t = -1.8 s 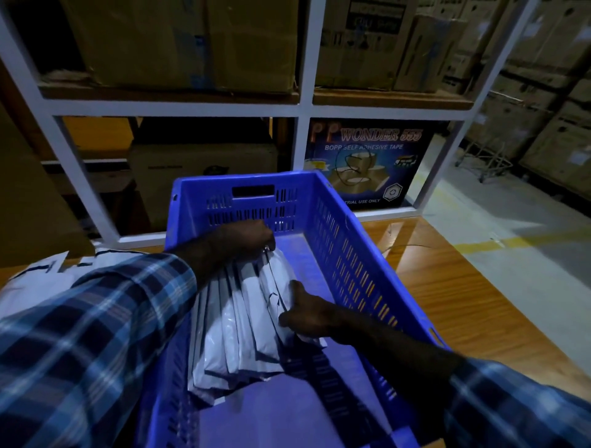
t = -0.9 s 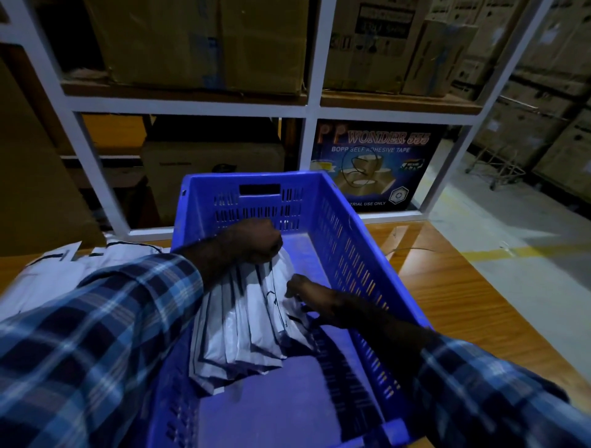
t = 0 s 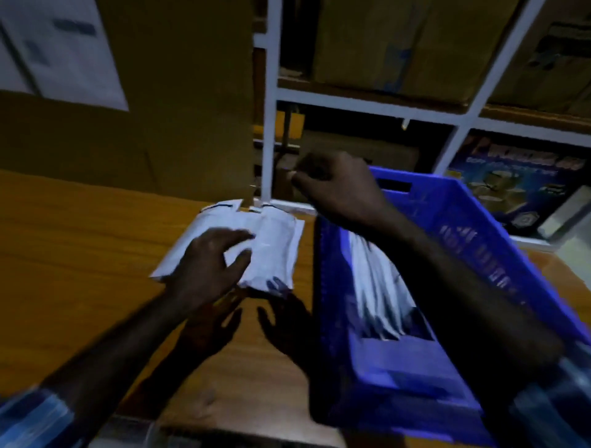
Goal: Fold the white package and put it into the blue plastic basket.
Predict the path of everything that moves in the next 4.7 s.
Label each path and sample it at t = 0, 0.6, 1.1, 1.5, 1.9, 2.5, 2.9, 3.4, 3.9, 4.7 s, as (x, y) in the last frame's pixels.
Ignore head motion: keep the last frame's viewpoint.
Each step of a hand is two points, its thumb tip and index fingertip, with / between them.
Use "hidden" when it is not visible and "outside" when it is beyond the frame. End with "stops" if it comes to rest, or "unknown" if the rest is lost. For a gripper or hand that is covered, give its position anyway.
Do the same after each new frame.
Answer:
white plastic mailer package with black strip: (194, 240) (194, 240) (211, 236) (199, 225) (164, 300) (201, 330) (203, 332) (201, 335) (198, 337) (196, 338)
left hand: (250, 250)/(253, 237) (139, 310)/(127, 284) (135, 314)/(123, 295) (135, 309)/(122, 288) (70, 286)/(78, 269) (124, 330)/(138, 300) (133, 333)/(151, 311) (158, 319)/(171, 306) (166, 313)/(180, 302) (194, 330)/(208, 314)
right hand: (290, 174)/(302, 186) (180, 279)/(196, 275) (164, 249)/(196, 225) (173, 228)/(181, 222) (174, 309)/(167, 292) (146, 337)/(163, 314) (146, 340)/(161, 311) (172, 328)/(189, 309) (180, 327)/(200, 307) (221, 341)/(236, 317)

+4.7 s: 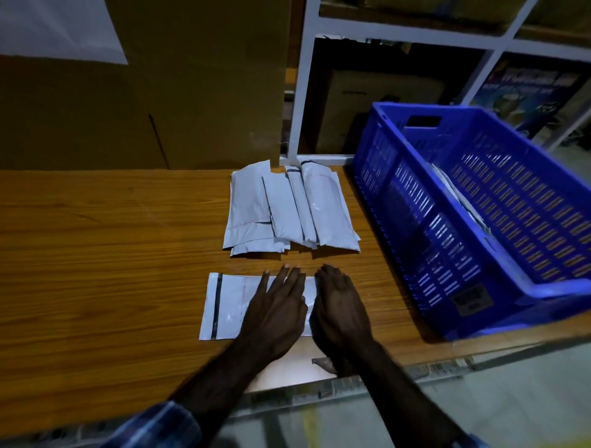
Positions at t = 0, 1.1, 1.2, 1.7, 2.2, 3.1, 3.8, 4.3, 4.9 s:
white plastic mailer package with black strip: (275, 307) (271, 304) (272, 305) (271, 306) (270, 307) (266, 307) (248, 291) (257, 321) (255, 321)
left hand: (300, 299)/(296, 281) (270, 297)/(268, 277) (257, 297)/(257, 271) (271, 294)/(267, 282) (240, 293)/(233, 263) (254, 307)/(245, 279) (207, 315)/(217, 291) (215, 325)/(214, 294) (218, 315)/(215, 289)
right hand: (323, 302)/(321, 277) (287, 298)/(294, 274) (303, 295)/(313, 270) (280, 306)/(284, 282) (303, 290)/(313, 265) (302, 318)/(298, 294) (286, 302)/(282, 281) (236, 333)/(240, 298) (237, 319)/(238, 292)

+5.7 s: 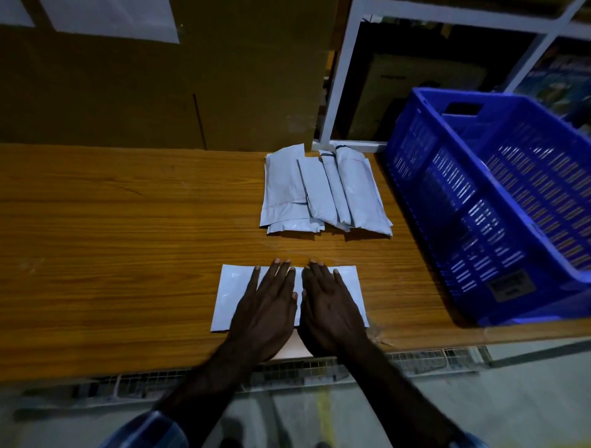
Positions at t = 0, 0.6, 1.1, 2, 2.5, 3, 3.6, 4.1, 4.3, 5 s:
white plastic mailer package with black strip: (290, 297) (289, 298) (288, 299) (286, 298) (286, 296) (285, 297) (280, 273) (340, 194) (442, 149) (578, 155)
left hand: (293, 288)/(287, 272) (307, 288)/(300, 272) (296, 285)/(290, 270) (288, 286)/(284, 271) (267, 282)/(261, 256) (242, 287)/(231, 255) (224, 305)/(251, 274) (279, 201)/(308, 181) (362, 143)/(398, 125) (526, 122)/(543, 121)
right hand: (307, 292)/(309, 276) (325, 279)/(329, 262) (308, 286)/(310, 266) (301, 293)/(303, 274) (306, 283)/(314, 259) (338, 295)/(354, 268) (313, 298)/(314, 273) (413, 229)/(399, 196) (521, 187)/(515, 156) outside

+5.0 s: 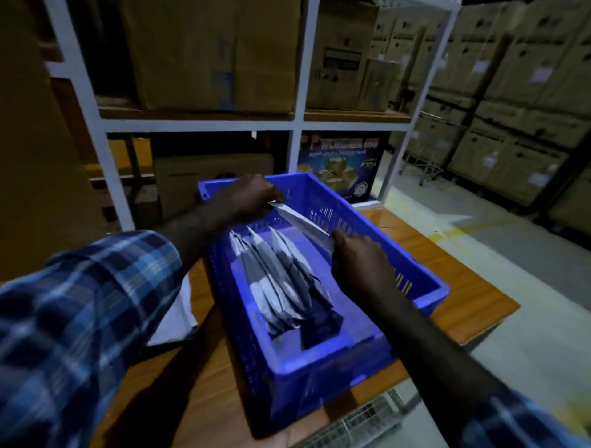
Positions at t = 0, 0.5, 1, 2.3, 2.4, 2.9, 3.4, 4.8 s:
white plastic mailer package with black strip: (305, 226) (307, 262) (302, 263) (306, 254) stops
puffy white plastic mailer package: (175, 314) (175, 314) (175, 314) (175, 314) (175, 314) (175, 314) (159, 284) (103, 442)
left hand: (265, 204)/(281, 201) (279, 227)/(295, 232) (284, 227)/(283, 234) (192, 220)/(196, 198) (136, 273)/(139, 248) outside outside outside
right hand: (342, 252)/(335, 241) (311, 271)/(320, 259) (295, 268)/(303, 267) (249, 183)/(254, 190) (197, 202)/(206, 209) (67, 373)/(76, 380) (126, 299)/(163, 281) outside/(34, 433)

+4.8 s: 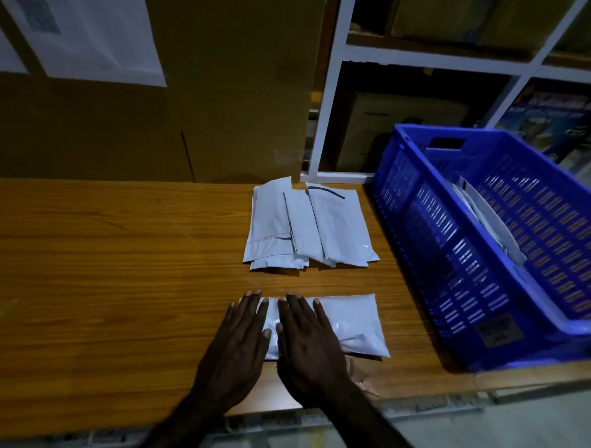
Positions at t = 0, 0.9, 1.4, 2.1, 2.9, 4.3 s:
puffy white plastic mailer package: (319, 326) (314, 326) (313, 328) (310, 329) (305, 330) (310, 329)
left hand: (267, 329)/(265, 296) (287, 326)/(286, 301) (290, 334)/(288, 304) (306, 332)/(305, 307) (331, 328)/(323, 308) (295, 314)/(290, 291)
right hand: (283, 328)/(285, 302) (304, 323)/(307, 303) (303, 331)/(310, 303) (323, 328)/(325, 305) (343, 320)/(343, 302) (310, 319)/(311, 297)

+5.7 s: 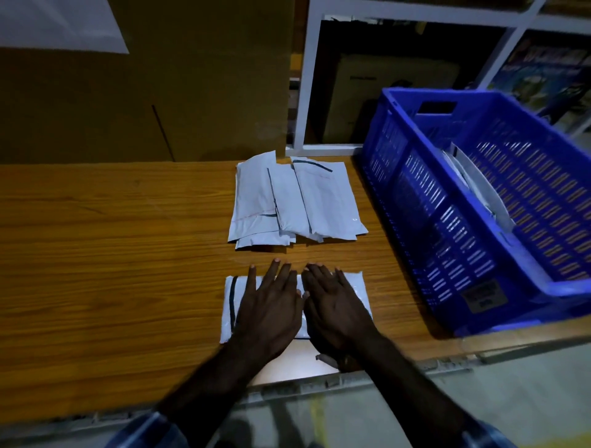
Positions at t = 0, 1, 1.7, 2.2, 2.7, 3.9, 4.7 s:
puffy white plastic mailer package: (296, 306) (296, 308) (296, 306) (297, 306) (296, 308) (290, 301) (240, 302)
left hand: (295, 294)/(286, 282) (310, 301)/(306, 279) (278, 287)/(271, 260) (284, 298)/(276, 272) (271, 287)/(266, 256) (259, 310)/(262, 258) (271, 306)/(269, 278)
right hand: (309, 291)/(310, 276) (328, 289)/(332, 266) (323, 287)/(322, 266) (316, 295)/(322, 269) (343, 288)/(342, 281) (339, 297)/(333, 271) (289, 309)/(290, 274)

